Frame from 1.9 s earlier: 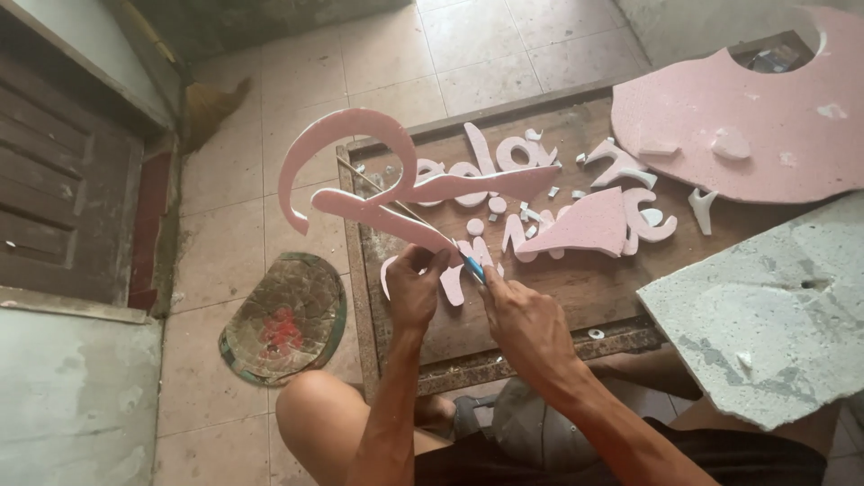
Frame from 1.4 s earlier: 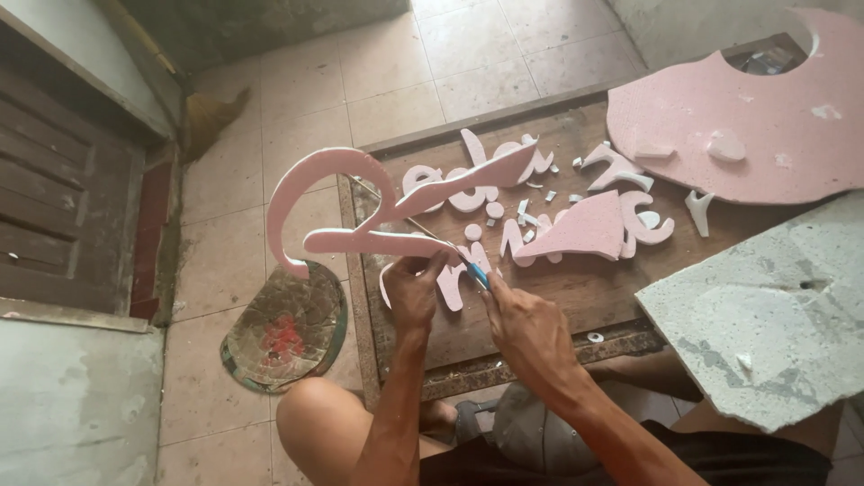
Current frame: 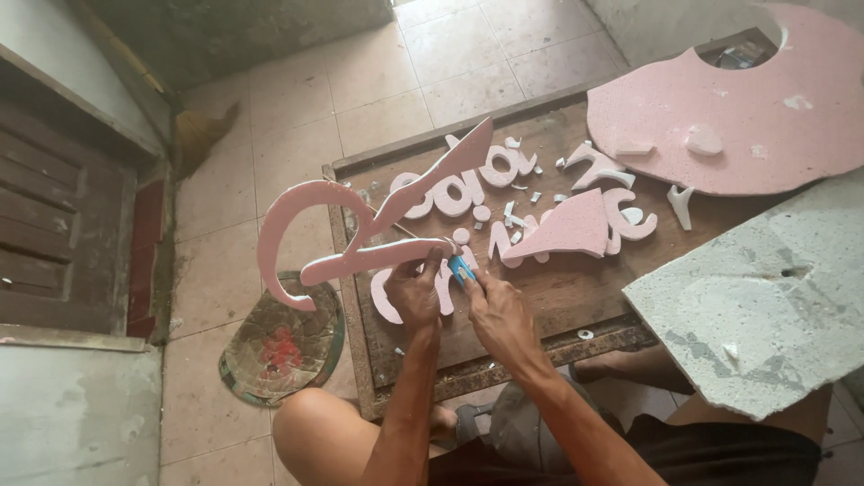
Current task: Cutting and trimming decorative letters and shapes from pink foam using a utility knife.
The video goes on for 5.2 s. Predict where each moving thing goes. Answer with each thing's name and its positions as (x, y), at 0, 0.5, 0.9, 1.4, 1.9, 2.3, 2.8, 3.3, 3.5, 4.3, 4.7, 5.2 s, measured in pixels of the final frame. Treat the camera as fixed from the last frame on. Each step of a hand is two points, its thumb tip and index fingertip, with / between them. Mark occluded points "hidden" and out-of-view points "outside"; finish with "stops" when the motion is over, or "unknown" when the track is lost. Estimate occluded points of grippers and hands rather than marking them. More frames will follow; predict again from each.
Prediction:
large pink foam letter R: (354, 248) (343, 237) (346, 234) (343, 237) (342, 243) (342, 246) (341, 253) (343, 253) (331, 239) (372, 193) (455, 205) (464, 247)
blue utility knife: (462, 270) (473, 270) (471, 272) (467, 270) (462, 269) (459, 273) (455, 270) (448, 266) (478, 263) (567, 315) (566, 174) (527, 206)
left hand: (442, 249)/(433, 248) (435, 245)/(426, 247) (439, 247)/(426, 247) (438, 248)/(427, 249) (432, 247)/(423, 248) (430, 246)/(423, 246) (433, 244)/(425, 243) (433, 246)/(425, 245) (419, 245)/(411, 245) (414, 264)/(417, 249) (482, 290)/(483, 278) (439, 258)/(448, 243)
right hand: (474, 284)/(472, 279) (485, 290)/(479, 267) (481, 293)/(477, 269) (478, 290)/(477, 274) (476, 281)/(476, 276) (473, 286)/(467, 284) (472, 283)/(467, 283) (463, 276)/(460, 277) (490, 280)/(486, 280) (575, 339)/(581, 342) (523, 217)/(534, 201) (478, 256)/(510, 261)

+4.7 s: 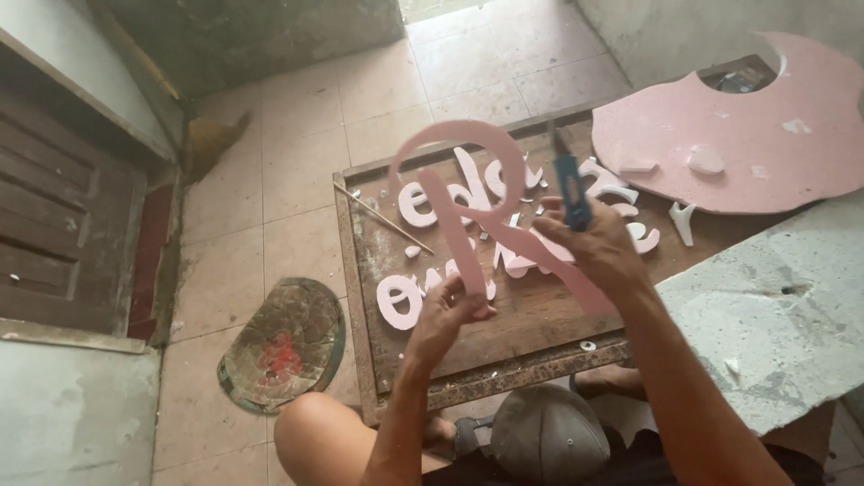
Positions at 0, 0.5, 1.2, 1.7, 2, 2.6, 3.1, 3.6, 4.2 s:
large pink foam letter R: (463, 213) (471, 254) (466, 267) (454, 266) (436, 262) (452, 195) (449, 193) (400, 215) (426, 169)
blue utility knife: (571, 186) (534, 216) (519, 229) (535, 235) (557, 268) (561, 263) (556, 272) (553, 275) (548, 278)
left hand: (487, 297)/(488, 285) (446, 265)/(454, 251) (454, 269)/(457, 265) (441, 266)/(444, 266) (417, 262)/(419, 261) (484, 282)/(482, 285) (496, 301)/(489, 266) (475, 276)/(468, 264) (467, 278)/(458, 261)
right hand: (529, 226)/(539, 212) (486, 262)/(516, 268) (482, 275)/(511, 279) (499, 274)/(515, 278) (532, 309)/(554, 311) (514, 294)/(537, 297) (509, 296)/(534, 301) (515, 307)/(538, 306) (522, 300)/(540, 312)

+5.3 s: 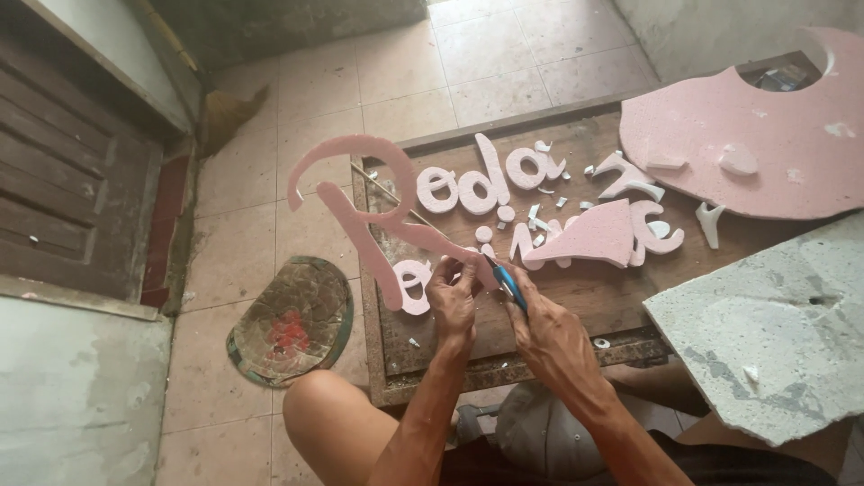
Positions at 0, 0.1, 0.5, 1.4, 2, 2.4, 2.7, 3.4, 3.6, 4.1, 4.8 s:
large pink foam letter R: (377, 219) (381, 216) (390, 196) (387, 204) (440, 193) (442, 203) (455, 208) (456, 209) (454, 209) (453, 208) (446, 206)
blue utility knife: (508, 281) (509, 282) (495, 274) (502, 278) (537, 264) (523, 267) (496, 250) (491, 245) (489, 246) (486, 247) (484, 257)
left hand: (476, 255)/(469, 252) (478, 255)/(471, 252) (464, 252)/(455, 247) (468, 250)/(457, 247) (501, 270)/(493, 259) (470, 247)/(463, 235) (479, 251)/(467, 240) (474, 250)/(464, 240) (471, 249)/(461, 239) (469, 249)/(457, 237) (464, 246)/(451, 234)
right hand: (514, 308)/(513, 272) (513, 309)/(511, 269) (510, 299)/(497, 272) (509, 303)/(502, 272) (510, 284)/(533, 272) (526, 283)/(525, 270) (513, 272)/(506, 247) (504, 265)/(497, 245) (506, 267)/(499, 250) (504, 268)/(499, 254) (504, 282)/(492, 260)

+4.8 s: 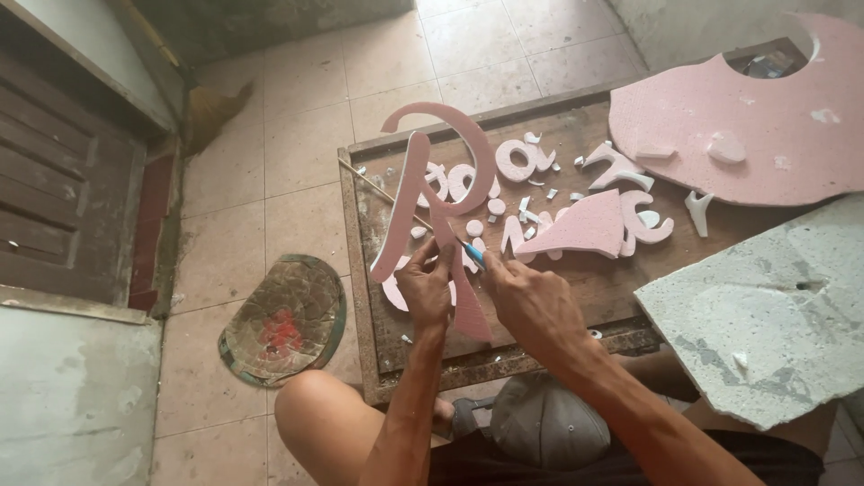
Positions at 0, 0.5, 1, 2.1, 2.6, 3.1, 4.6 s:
large pink foam letter R: (436, 204) (434, 205) (435, 203) (404, 201) (383, 225) (421, 280) (438, 302)
blue utility knife: (475, 254) (474, 258) (474, 263) (493, 277) (558, 244) (568, 165) (515, 227)
left hand: (455, 243)/(442, 232) (455, 243)/(444, 231) (455, 242)/(442, 230) (440, 237)/(428, 228) (439, 242)/(430, 245) (494, 236)/(488, 206) (490, 227)/(487, 219)
right hand: (495, 278)/(483, 257) (483, 283)/(483, 270) (479, 285)/(480, 269) (502, 301)/(502, 278) (532, 264)/(542, 259) (568, 194)/(562, 168) (526, 248)/(527, 234)

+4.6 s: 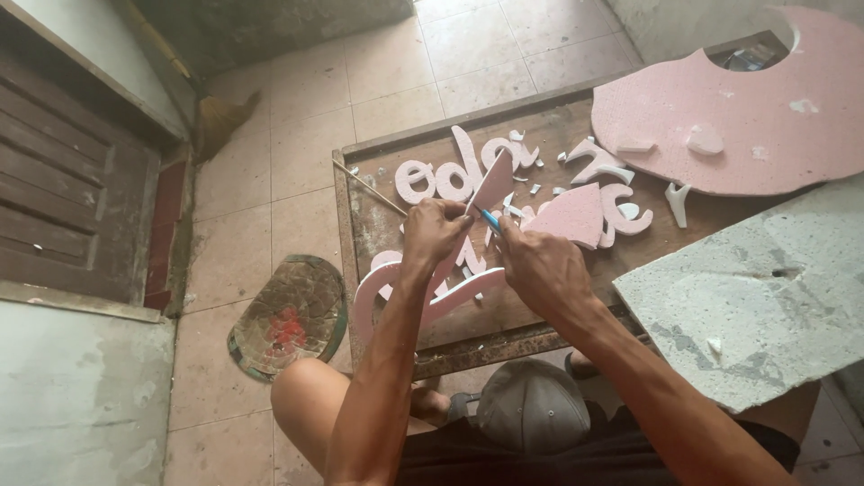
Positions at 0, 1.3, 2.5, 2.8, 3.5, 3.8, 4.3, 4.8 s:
large pink foam letter R: (423, 294) (423, 296) (433, 237) (413, 242) (407, 247) (438, 256) (463, 316) (439, 302)
blue utility knife: (491, 220) (499, 250) (550, 289) (548, 293) (545, 245) (572, 205) (538, 189) (494, 223)
left hand: (472, 221)/(470, 214) (474, 214)/(470, 205) (427, 264)/(414, 241) (396, 267)/(389, 249) (426, 273)/(414, 262) (470, 314)/(462, 309) (476, 238)/(478, 220) (461, 234)/(462, 223)
right hand: (501, 240)/(504, 227) (511, 270)/(503, 263) (516, 287)/(533, 288) (525, 296)/(536, 292) (514, 241)/(524, 224) (538, 213)/(541, 196) (508, 207)/(512, 195) (504, 243)/(501, 221)

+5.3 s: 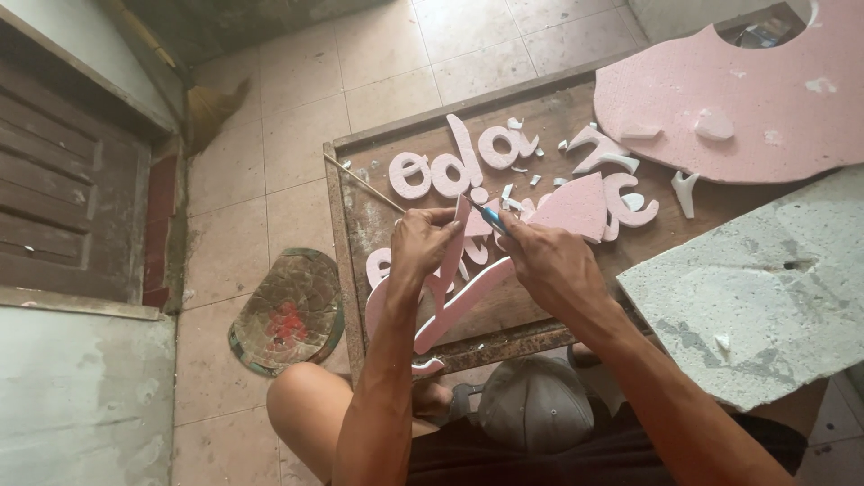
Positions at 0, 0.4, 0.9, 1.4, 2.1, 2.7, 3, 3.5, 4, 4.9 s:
large pink foam letter R: (437, 298) (435, 297) (435, 295) (434, 296) (435, 294) (436, 296) (438, 299) (437, 295) (409, 234) (368, 197)
blue utility knife: (493, 217) (489, 219) (486, 218) (486, 223) (480, 227) (482, 227) (483, 228) (487, 245) (548, 209) (490, 211)
left hand: (460, 228)/(462, 217) (461, 226)/(459, 214) (458, 225)/(458, 213) (452, 224)/(455, 211) (454, 224)/(455, 210) (457, 222)/(458, 208) (460, 222)/(460, 210) (459, 219)/(457, 205) (478, 244)/(501, 245) (384, 253)/(376, 249)
right hand: (508, 237)/(502, 216) (502, 242)/(499, 216) (497, 238)/(495, 219) (493, 239)/(496, 220) (489, 243)/(492, 229) (492, 244)/(497, 231) (490, 243)/(495, 231) (500, 262)/(499, 251) (511, 237)/(529, 225) (463, 230)/(477, 232)

